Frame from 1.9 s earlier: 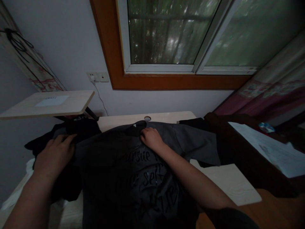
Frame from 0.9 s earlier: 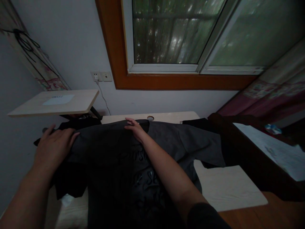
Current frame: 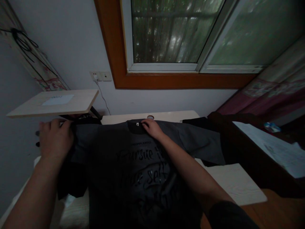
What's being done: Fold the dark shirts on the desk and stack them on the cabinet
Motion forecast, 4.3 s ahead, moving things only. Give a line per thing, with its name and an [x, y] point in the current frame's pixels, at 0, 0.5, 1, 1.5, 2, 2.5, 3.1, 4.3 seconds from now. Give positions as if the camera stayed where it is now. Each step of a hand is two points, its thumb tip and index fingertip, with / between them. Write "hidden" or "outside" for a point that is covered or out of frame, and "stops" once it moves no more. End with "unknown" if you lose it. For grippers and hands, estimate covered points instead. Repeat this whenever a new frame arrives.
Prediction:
dark gray T-shirt with black lettering: [142, 184] [145, 185] [145, 183] [146, 181] [146, 179] [147, 179] [146, 173] [146, 167]
left hand: [73, 129]/[72, 123] [125, 135]/[124, 130] [123, 130]/[122, 124] [122, 128]/[121, 123] [124, 128]/[122, 122] [117, 141]/[118, 136] [118, 134]/[117, 128] [118, 142]/[117, 135]
right hand: [143, 125]/[140, 123] [164, 129]/[161, 126] [160, 127]/[159, 123] [156, 125]/[155, 120] [156, 122]/[156, 117] [165, 133]/[164, 127] [165, 128]/[166, 123] [167, 132]/[166, 126]

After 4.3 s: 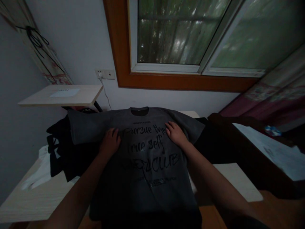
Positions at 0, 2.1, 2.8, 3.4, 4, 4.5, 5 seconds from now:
dark gray T-shirt with black lettering: [145, 162] [143, 149] [143, 151] [141, 143] stops
right hand: [167, 130]/[166, 124] [164, 126]/[165, 121] [169, 141]/[168, 134] [166, 131]/[166, 125] [176, 143]/[175, 138] [178, 150]/[178, 141] [179, 145]/[176, 140]

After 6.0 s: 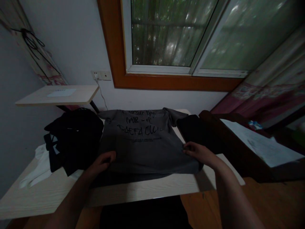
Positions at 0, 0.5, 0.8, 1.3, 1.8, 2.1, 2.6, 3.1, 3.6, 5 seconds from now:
right hand: [184, 151]/[184, 149] [173, 135]/[175, 136] [181, 132]/[182, 132] [182, 133]/[184, 131] [176, 135]/[176, 134] [168, 141]/[166, 137] [165, 141]/[164, 137] [165, 135]/[163, 130] [164, 130]/[163, 125] [164, 132]/[161, 130]

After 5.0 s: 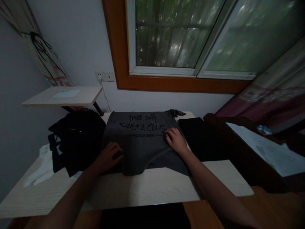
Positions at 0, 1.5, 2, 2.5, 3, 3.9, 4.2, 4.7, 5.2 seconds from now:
dark gray T-shirt with black lettering: [142, 137] [145, 137] [145, 141] [144, 142] [142, 142] [139, 150] [140, 156] stops
left hand: [121, 156]/[122, 152] [90, 169]/[95, 170] [86, 175]/[92, 177] unknown
right hand: [167, 135]/[164, 133] [207, 167]/[205, 169] [209, 174]/[204, 176] [194, 165]/[198, 173] [178, 135]/[176, 131] [180, 146]/[175, 139] [184, 152]/[176, 142] [175, 132]/[173, 127] [176, 134]/[174, 131]

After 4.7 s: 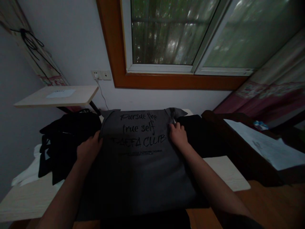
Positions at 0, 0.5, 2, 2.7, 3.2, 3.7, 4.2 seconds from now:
dark gray T-shirt with black lettering: [139, 155] [137, 154] [137, 157] [137, 159] [138, 162] [137, 162] [137, 165]
left hand: [103, 139]/[100, 133] [97, 145]/[99, 138] [94, 155]/[95, 145] [95, 148]/[100, 138] [93, 154]/[97, 144] [93, 149]/[99, 139] [87, 160]/[96, 148]
right hand: [173, 130]/[171, 125] [174, 132]/[173, 129] [180, 142]/[178, 136] [177, 133]/[175, 130] [179, 139]/[177, 134] [177, 133]/[174, 127] [180, 142]/[178, 137]

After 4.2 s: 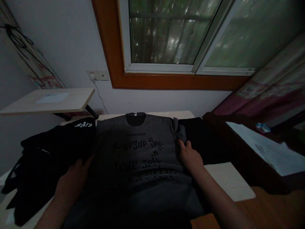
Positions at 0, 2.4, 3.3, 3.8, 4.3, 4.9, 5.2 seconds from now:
dark gray T-shirt with black lettering: [137, 175] [139, 171] [140, 172] [141, 172] [140, 170] stops
right hand: [182, 148]/[179, 142] [176, 147]/[175, 144] [182, 145]/[185, 147] [168, 151]/[164, 150] [165, 130]/[163, 121] [174, 146]/[173, 149] [181, 148]/[179, 142]

